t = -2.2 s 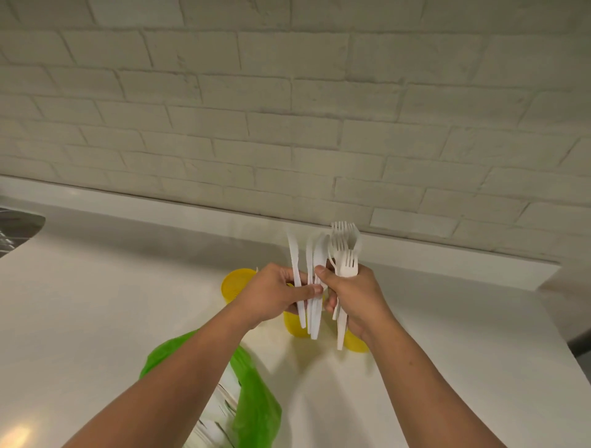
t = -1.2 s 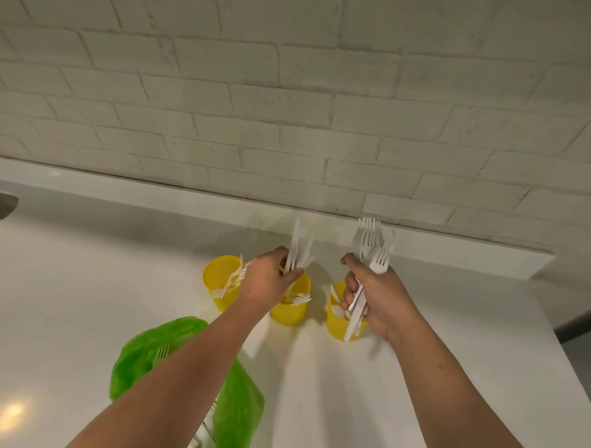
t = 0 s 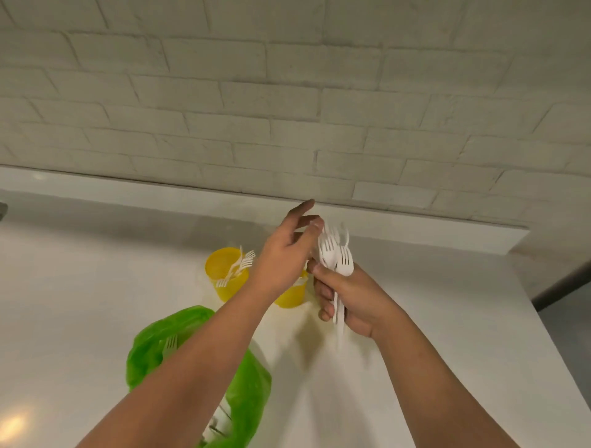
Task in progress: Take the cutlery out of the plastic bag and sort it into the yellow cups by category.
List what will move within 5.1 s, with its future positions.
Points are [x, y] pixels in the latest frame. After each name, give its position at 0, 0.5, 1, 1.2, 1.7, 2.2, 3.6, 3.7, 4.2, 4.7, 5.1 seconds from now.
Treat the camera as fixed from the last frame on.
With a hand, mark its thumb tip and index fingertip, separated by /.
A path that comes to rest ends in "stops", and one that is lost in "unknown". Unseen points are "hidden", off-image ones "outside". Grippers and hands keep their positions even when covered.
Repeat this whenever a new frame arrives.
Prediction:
bunch of white plastic forks: [336, 272] [324, 299] [302, 301] [296, 294] [322, 301] [298, 294] [273, 237] [270, 241] [260, 256] [233, 247] [215, 241]
small bunch of white plastic forks: hidden hidden hidden hidden hidden hidden [196, 219] [201, 223] [224, 237] hidden hidden
left hand: [319, 222]/[317, 205] [341, 261]/[337, 250] [309, 267]/[304, 258] [296, 255]/[295, 256] [318, 286]/[319, 308] [306, 285]/[306, 303] [209, 204]/[201, 209] [220, 204]/[205, 220] [239, 246]/[232, 224] [238, 233]/[239, 196] [220, 215]/[205, 213]
right hand: [308, 265]/[308, 274] [290, 317]/[298, 318] [275, 316]/[280, 319] [269, 312]/[278, 316] [302, 305]/[298, 304] [292, 296]/[275, 300] [271, 242]/[261, 250] [266, 246]/[257, 252] [247, 254]/[248, 256] [207, 266]/[209, 263] [202, 261]/[210, 261]

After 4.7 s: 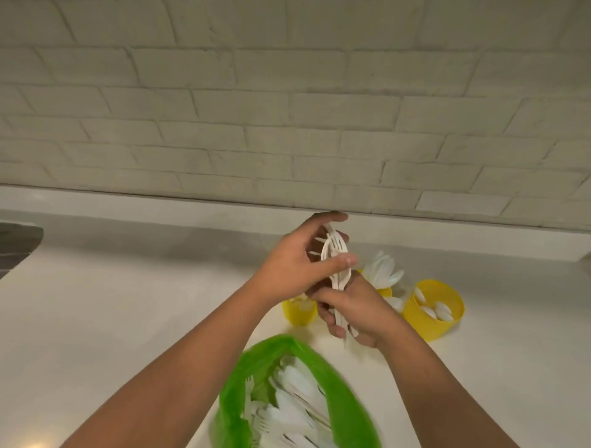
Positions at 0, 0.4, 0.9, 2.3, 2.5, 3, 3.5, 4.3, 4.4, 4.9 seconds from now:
bunch of white plastic forks: [338, 272] [310, 266] [318, 262] [297, 273] [298, 288] stops
bunch of white plastic spoons: hidden hidden hidden hidden hidden hidden [306, 397] [312, 385] [313, 388] [326, 348]
left hand: [352, 258]/[344, 217] [316, 237]/[300, 236] [330, 254]/[331, 255] [302, 290]/[288, 286] [292, 300]/[282, 282] [279, 394]/[281, 371] [281, 391]/[285, 387] [290, 390]/[285, 363] [292, 388]/[292, 359] [300, 352]/[304, 325]
right hand: [308, 294]/[309, 291] [296, 288]/[306, 288] [290, 283]/[295, 284] [333, 305]/[328, 295] [333, 316]/[329, 307] [327, 423]/[330, 402] [329, 426]/[330, 378] [318, 406]/[330, 387] [318, 407]/[330, 389] [320, 373]/[316, 333]

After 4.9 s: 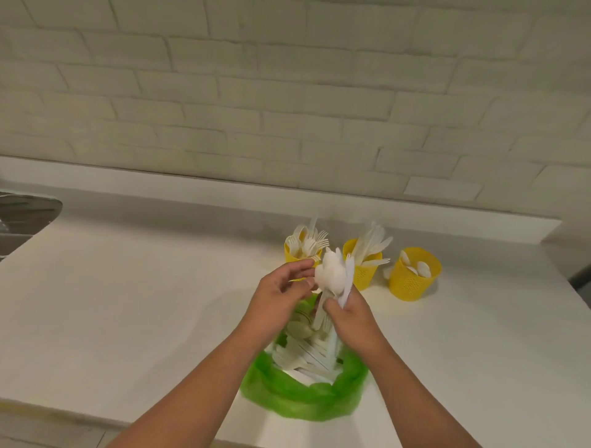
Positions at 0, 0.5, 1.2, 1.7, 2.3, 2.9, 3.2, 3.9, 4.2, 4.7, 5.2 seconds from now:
bunch of white plastic spoons: [331, 285] [343, 279] [363, 258] [358, 263] [344, 246] [334, 240] [340, 239] [373, 247] [376, 256] [398, 262] [412, 260]
bunch of white plastic knives: [347, 282] [357, 289] [378, 256] [413, 239] [394, 210] [365, 235] [369, 237] [372, 235] stops
few white plastic spoons: hidden hidden hidden hidden hidden hidden hidden [409, 232] [456, 228] [429, 248] [445, 244]
left hand: [311, 283]/[314, 263] [340, 271]/[344, 264] [370, 250]/[384, 257] [369, 251]/[372, 253] [358, 237]/[363, 230] [346, 236]/[359, 225] [353, 232]/[367, 224] [387, 237]/[398, 238] [392, 242]/[398, 236] [416, 241]/[426, 241] [424, 238]/[435, 248]
right hand: [326, 300]/[322, 275] [340, 301]/[327, 261] [378, 265]/[370, 254] [406, 247]/[397, 254] [390, 192]/[378, 215] [353, 214]/[361, 205] [372, 204]/[365, 209] [388, 230]/[377, 230] [434, 232]/[422, 231] [397, 262]/[392, 254] [412, 259]/[401, 249]

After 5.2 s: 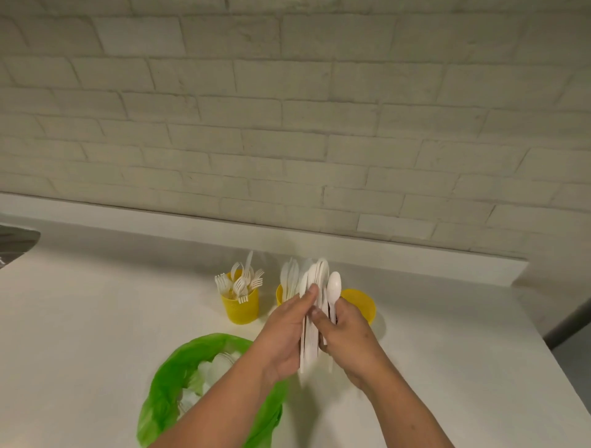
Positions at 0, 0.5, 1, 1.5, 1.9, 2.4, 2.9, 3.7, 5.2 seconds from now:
bunch of white plastic spoons: [312, 309] [335, 293] [334, 272] [331, 267] [335, 265] [335, 263] [351, 275] [368, 256] [355, 304]
few white plastic spoons: [333, 296] [351, 285] [397, 258] [374, 271] [367, 281] [367, 303] [367, 303] [367, 303] hidden
left hand: [320, 287]/[339, 296] [336, 284]/[350, 292] [347, 258]/[352, 267] [349, 246]/[343, 269] [351, 247]/[353, 261] [356, 245]/[353, 269] [377, 277]/[371, 285] [365, 263]/[368, 275] [360, 295]/[351, 286]
right hand: [313, 308]/[306, 296] [344, 292]/[345, 301] [388, 266]/[379, 260] [354, 268]/[356, 290] [347, 283]/[352, 281] [372, 269]/[372, 249] [357, 247]/[355, 255] [373, 236]/[368, 246] [367, 287]/[358, 282]

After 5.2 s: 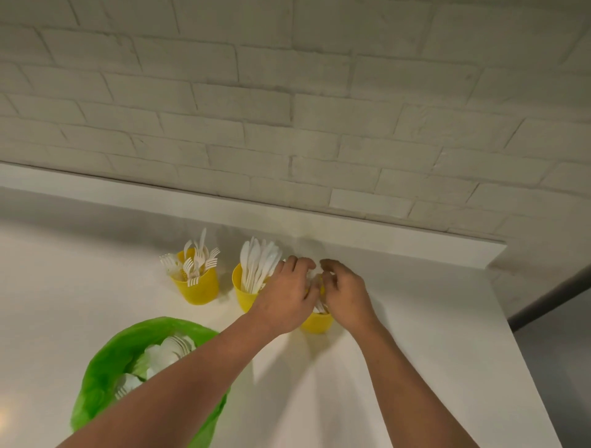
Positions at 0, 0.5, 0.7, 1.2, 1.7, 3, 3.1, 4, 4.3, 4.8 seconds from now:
bunch of mixed white plastic cutlery: hidden hidden hidden hidden hidden [165, 374] [160, 374] [179, 367] [192, 352] [201, 367]
left hand: [316, 282]/[311, 271] [297, 321]/[296, 308] [276, 324]/[277, 320] [142, 382]/[153, 346] [146, 375]/[153, 358] [142, 389]/[154, 363] [134, 388]/[153, 362] [146, 370]/[164, 343] [142, 370]/[155, 359] [179, 400]/[192, 362]
right hand: [328, 272]/[321, 265] [342, 303]/[349, 279] [347, 305]/[348, 284] [167, 389]/[186, 360] [169, 389]/[191, 362] [156, 414]/[168, 388] [146, 418]/[163, 385] [174, 395]/[185, 379] [170, 369]/[186, 345] [177, 350]/[191, 343]

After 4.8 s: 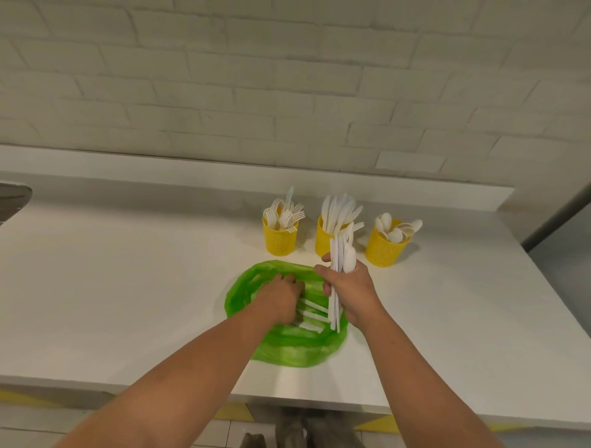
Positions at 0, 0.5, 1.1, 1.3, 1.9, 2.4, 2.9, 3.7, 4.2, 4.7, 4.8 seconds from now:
bunch of mixed white plastic cutlery: [339, 277] [339, 297] [347, 283] [324, 265] [346, 234] [422, 228] [455, 233] [452, 235] [448, 235] [445, 247] [450, 244]
white plastic spoon: [309, 306] [307, 300] [297, 273] [295, 274] [316, 211] [388, 201] [398, 195] [413, 204] hidden hidden hidden
white plastic spoon: hidden hidden hidden hidden hidden hidden hidden [444, 229] [434, 230] [409, 214] [405, 199]
left hand: [299, 321]/[297, 295] [297, 306]/[306, 286] [286, 274]/[296, 268] [293, 267]/[301, 273] [329, 205]/[329, 212] [401, 208]/[402, 204] [406, 196]/[404, 174] [426, 190]/[414, 196] [432, 199]/[425, 203] [416, 205]/[413, 213] [415, 188]/[402, 193]
right hand: [317, 268]/[324, 263] [325, 306]/[329, 307] [332, 290]/[341, 283] [311, 285]/[318, 270] [333, 248]/[342, 252] [402, 229]/[409, 238] [439, 219]/[435, 230] [435, 216]/[433, 221] [426, 219]/[420, 225] [426, 230]/[420, 234] [431, 230]/[426, 234]

